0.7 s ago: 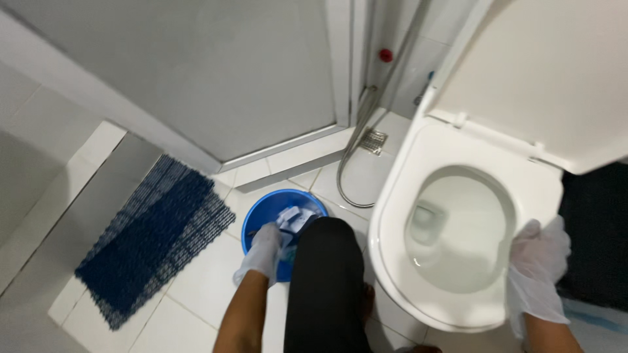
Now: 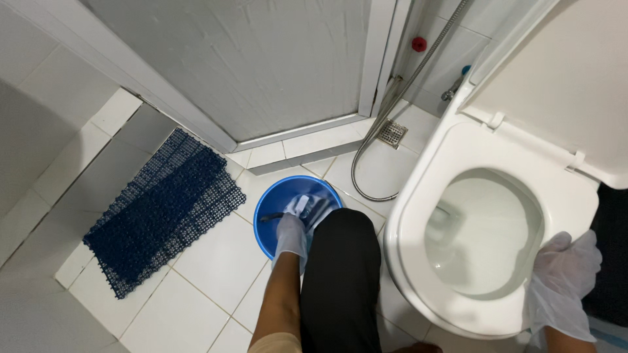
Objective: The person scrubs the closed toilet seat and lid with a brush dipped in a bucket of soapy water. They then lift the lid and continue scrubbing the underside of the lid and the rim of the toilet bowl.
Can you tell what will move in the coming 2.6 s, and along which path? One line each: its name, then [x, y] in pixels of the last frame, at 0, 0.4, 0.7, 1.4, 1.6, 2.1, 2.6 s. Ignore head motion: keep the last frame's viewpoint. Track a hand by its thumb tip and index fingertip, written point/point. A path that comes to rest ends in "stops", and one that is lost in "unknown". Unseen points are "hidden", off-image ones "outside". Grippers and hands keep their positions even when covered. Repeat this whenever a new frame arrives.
white and blue scrub brush: [297, 211] [305, 216] [289, 208] [575, 29] [566, 12] [483, 97] [453, 134]
left hand: [297, 225]/[296, 225] [299, 207]/[302, 219] [282, 225]/[279, 217] [531, 81]/[531, 77] [528, 65]/[532, 60] [469, 129]/[468, 133] [453, 147]/[453, 146]
right hand: [567, 237]/[575, 245] [566, 237]/[573, 245] [566, 238]/[574, 243] [566, 235]/[593, 231] stops

